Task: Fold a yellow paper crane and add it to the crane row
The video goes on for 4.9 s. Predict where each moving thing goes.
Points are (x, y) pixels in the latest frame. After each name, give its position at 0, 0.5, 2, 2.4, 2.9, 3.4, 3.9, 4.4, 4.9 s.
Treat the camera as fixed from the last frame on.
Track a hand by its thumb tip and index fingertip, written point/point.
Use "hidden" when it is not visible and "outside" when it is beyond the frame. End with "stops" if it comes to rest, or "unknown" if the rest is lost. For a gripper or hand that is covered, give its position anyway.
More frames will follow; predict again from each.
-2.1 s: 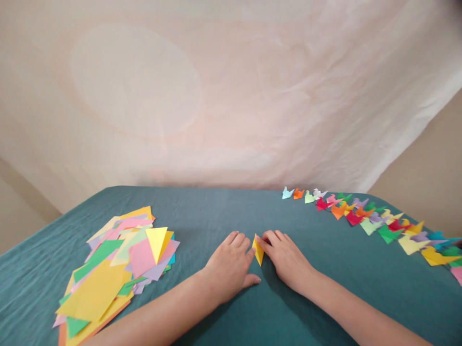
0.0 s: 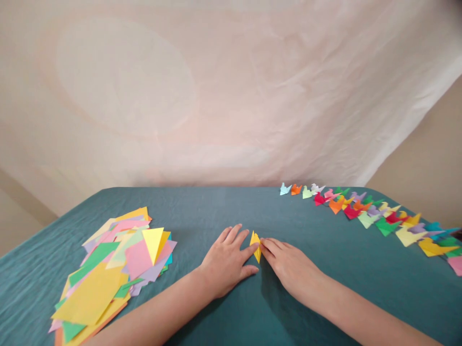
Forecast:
left hand: (259, 269)/(259, 244) (259, 267)/(260, 244) (254, 252)/(252, 243) (252, 250)/(250, 225) (256, 246)/(254, 238) (254, 250)/(258, 242) (254, 253)/(256, 253) (252, 248)/(255, 251) (252, 252)/(263, 246)
right hand: (273, 256)/(259, 247) (272, 254)/(259, 249) (261, 247)/(263, 247) (261, 246)/(262, 250) (260, 249)/(260, 252) (265, 249)/(261, 253) (262, 252)/(259, 258) (262, 246)/(260, 252) (261, 245)/(262, 250)

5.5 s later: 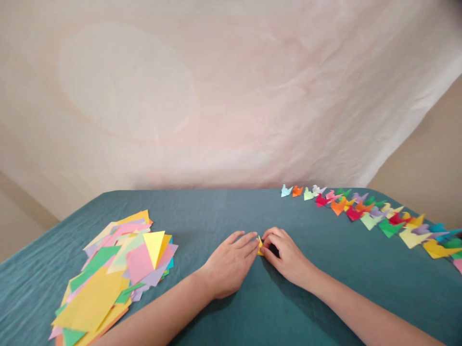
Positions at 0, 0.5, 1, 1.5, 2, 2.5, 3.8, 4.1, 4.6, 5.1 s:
left hand: (253, 263)/(265, 251) (249, 268)/(263, 253) (249, 268)/(263, 254) (257, 275)/(263, 253) (261, 281)/(262, 254) (262, 281)/(262, 253) (259, 274)/(258, 256) (258, 270)/(259, 258) (260, 259)/(255, 243) (256, 243)/(258, 243)
right hand: (264, 247)/(265, 251) (270, 247)/(262, 247) (273, 264)/(259, 253) (272, 265)/(259, 255) (273, 265)/(260, 254) (271, 263)/(259, 256) (272, 261)/(261, 258) (270, 259)/(260, 258) (277, 253)/(262, 257) (274, 249)/(269, 248)

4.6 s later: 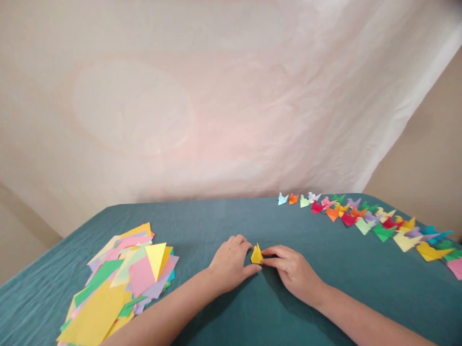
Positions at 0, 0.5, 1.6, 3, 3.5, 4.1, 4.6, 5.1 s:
left hand: (258, 269)/(253, 252) (253, 252)/(256, 253) (251, 258)/(255, 259) (252, 258)/(254, 258) (256, 258)/(259, 258) (255, 255)/(258, 258) (253, 254)/(256, 258) (253, 252)/(256, 255)
right hand: (274, 262)/(260, 266) (271, 258)/(266, 257) (256, 261)/(256, 261) (259, 259)/(258, 259) (258, 255)/(256, 258) (260, 251)/(259, 256) stops

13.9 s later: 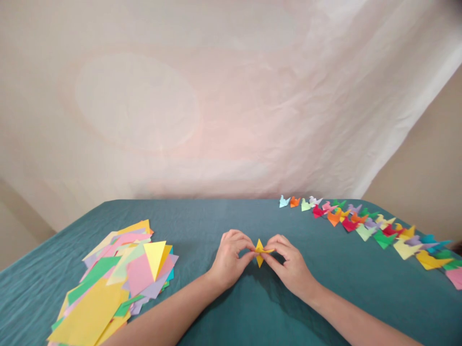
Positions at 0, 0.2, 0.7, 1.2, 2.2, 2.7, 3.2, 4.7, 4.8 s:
yellow paper crane: (260, 253) (260, 254) (261, 255) (261, 255) (261, 256) (261, 256) (265, 246) (295, 207) (294, 206)
left hand: (257, 254)/(257, 254) (258, 255)/(257, 252) (256, 260)/(258, 253) (260, 270)/(261, 253) (257, 262)/(258, 252) (255, 261)/(258, 253) stops
right hand: (264, 254)/(263, 256) (264, 253)/(264, 258) (261, 259)/(261, 257) (262, 264)/(260, 252) (269, 257)/(264, 250) (270, 253)/(267, 251) (275, 241)/(272, 244) (303, 205)/(300, 206) (302, 205)/(300, 206)

